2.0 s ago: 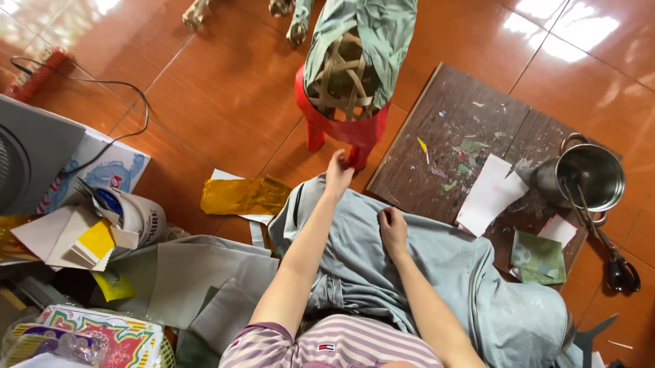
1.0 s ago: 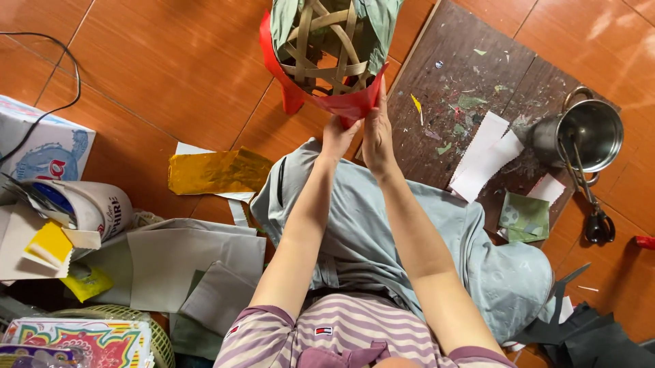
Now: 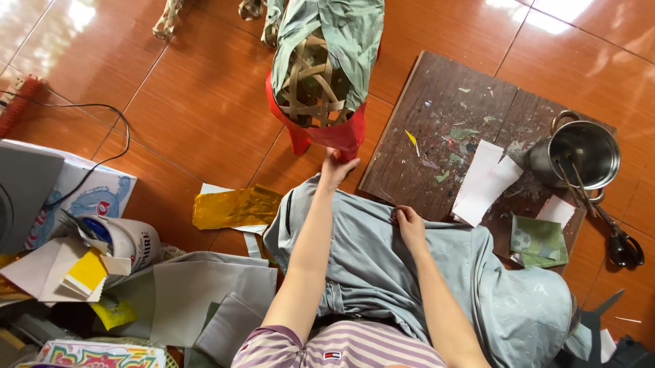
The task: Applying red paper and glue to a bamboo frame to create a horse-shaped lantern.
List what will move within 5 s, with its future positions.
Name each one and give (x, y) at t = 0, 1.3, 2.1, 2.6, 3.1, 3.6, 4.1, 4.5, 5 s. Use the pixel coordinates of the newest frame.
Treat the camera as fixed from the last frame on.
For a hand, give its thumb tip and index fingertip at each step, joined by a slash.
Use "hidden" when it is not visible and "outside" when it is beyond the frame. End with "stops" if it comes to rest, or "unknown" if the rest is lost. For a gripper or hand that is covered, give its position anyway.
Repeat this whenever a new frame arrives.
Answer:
red paper strip with white back: (490, 189) (490, 189) (485, 174) (483, 177) (401, 180) (396, 181) (396, 175) (399, 176) (404, 177)
thin wooden glue stick: (578, 182) (578, 182) (578, 182) (578, 182) (578, 182) (576, 174) (574, 176) (563, 174) (503, 167)
left hand: (358, 156)/(342, 136) (355, 177)/(353, 178) (347, 174)/(345, 176) (351, 178)/(349, 176) (387, 185)/(396, 189) (392, 195)/(395, 187) (390, 188)/(392, 183) (389, 186)/(392, 182) (393, 187)/(396, 186)
right hand: (398, 207)/(394, 204) (420, 196)/(421, 190) (458, 195)/(462, 189) (475, 185)/(479, 174) (391, 215)/(390, 201) (539, 179)/(561, 174) (543, 183)/(548, 177) (536, 200)/(534, 191) (472, 205)/(471, 193)

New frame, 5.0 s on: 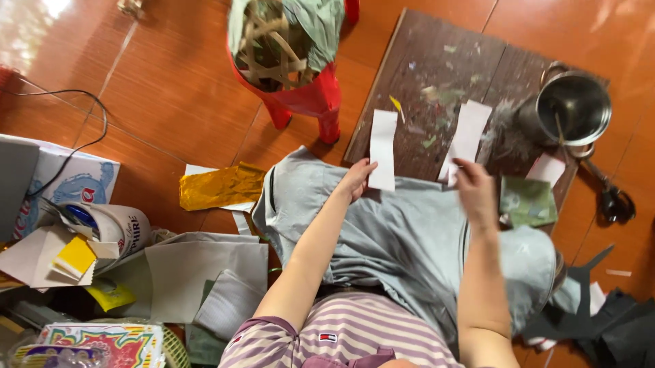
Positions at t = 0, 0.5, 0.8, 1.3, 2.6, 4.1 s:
red paper strip with white back: (383, 150) (392, 145) (393, 143) (392, 139) (387, 150) (391, 155)
thin wooden glue stick: (471, 128) (410, 129) (406, 145) (401, 196) (409, 137) (560, 116)
left hand: (377, 161)/(381, 160) (387, 170)/(389, 161) (388, 170)/(393, 164) (380, 155)/(389, 155) (377, 166)/(385, 165) (383, 168)/(390, 166)
right hand: (453, 171)/(451, 159) (426, 161)/(418, 152) (427, 183)/(419, 165) (419, 237)/(416, 222) (410, 174)/(410, 153) (561, 151)/(550, 147)

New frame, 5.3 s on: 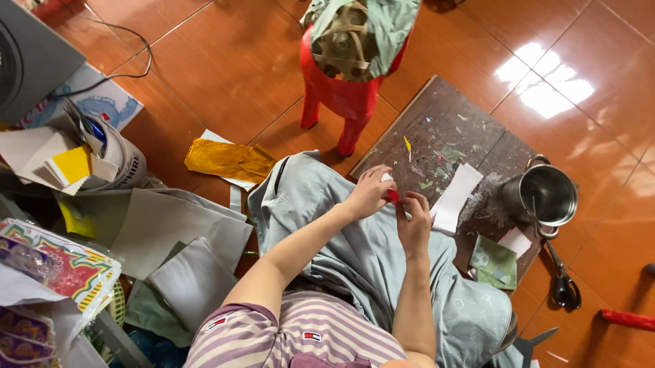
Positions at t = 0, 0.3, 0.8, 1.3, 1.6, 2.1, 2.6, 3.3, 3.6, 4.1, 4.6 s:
red paper strip with white back: (391, 191) (381, 183) (313, 91) (316, 59) (329, 60) (346, 76) (359, 84) (363, 105) stops
red paper strip with white back: (456, 197) (456, 197) (456, 197) (456, 197) (456, 197) (456, 197) (456, 197) (456, 197) (471, 205) (436, 189) (400, 198)
red paper strip with white back: hidden hidden hidden hidden hidden hidden hidden hidden hidden (445, 192) (413, 202)
left hand: (384, 199)/(392, 185) (376, 184)/(374, 176) (278, 77)/(289, 74) (294, 25)/(306, 19) (302, 26)/(311, 32) (314, 36)/(321, 39) (318, 43)/(330, 37) (308, 57)/(311, 46) (356, 174)/(360, 175) (385, 202)/(391, 208) (385, 212)/(393, 210)
right hand: (399, 204)/(401, 199) (387, 191)/(393, 177) (395, 115)/(391, 110) (380, 80)/(377, 79) (393, 86)/(388, 85) (399, 91)/(402, 79) (407, 93)/(419, 78) (413, 129)/(430, 123) (431, 219)/(442, 213) (426, 219)/(435, 213) (389, 224)/(396, 222)

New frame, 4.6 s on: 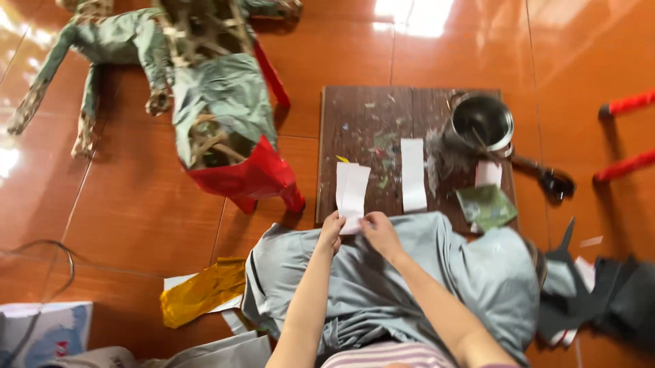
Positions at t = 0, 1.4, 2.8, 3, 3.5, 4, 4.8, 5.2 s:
red paper strip with white back: (350, 196) (382, 200) (356, 194) (358, 198) (358, 187) (357, 190) stops
red paper strip with white back: (358, 196) (385, 200) (397, 185) stops
thin wooden glue stick: (481, 141) (478, 144) (371, 186) (370, 187) (383, 240) (388, 239) (379, 183) (363, 177)
left hand: (348, 216)/(353, 208) (372, 221)/(371, 211) (354, 213)/(358, 210) (358, 218)/(362, 218) (356, 207)/(366, 207) (354, 209)/(364, 208) stops
right hand: (355, 227)/(360, 220) (481, 155)/(487, 151) (390, 206)/(380, 195) (390, 215)/(381, 204) (409, 268)/(404, 258) (418, 274)/(403, 255) (393, 210)/(386, 194) (385, 202)/(374, 188)

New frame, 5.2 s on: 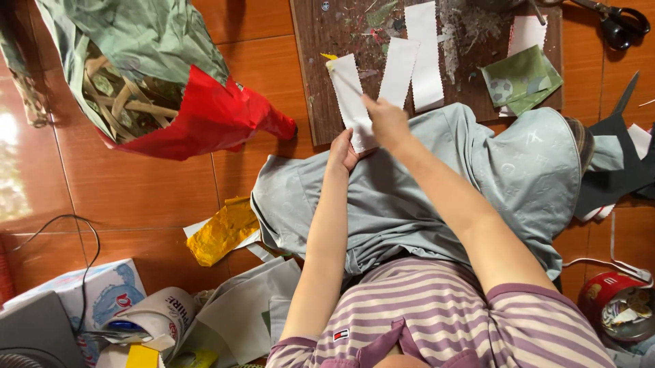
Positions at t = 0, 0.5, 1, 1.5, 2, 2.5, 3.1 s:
red paper strip with white back: (351, 102) (351, 107) (364, 101) (368, 98) (359, 126) (235, 139) (198, 83)
thin wooden glue stick: (349, 84) outside outside stops
left hand: (351, 128)/(365, 125) (352, 132)/(362, 127) (364, 121)/(373, 116) (359, 111)/(346, 108) (348, 134)/(345, 127) (166, 186)/(170, 175) (110, 102)/(141, 106)
right hand: (382, 110)/(367, 95) (481, 29)/(480, 16) (393, 138)/(382, 122) (385, 128)/(380, 127) (364, 131)/(358, 108) (306, 88)/(297, 84) (248, 53)/(247, 61)

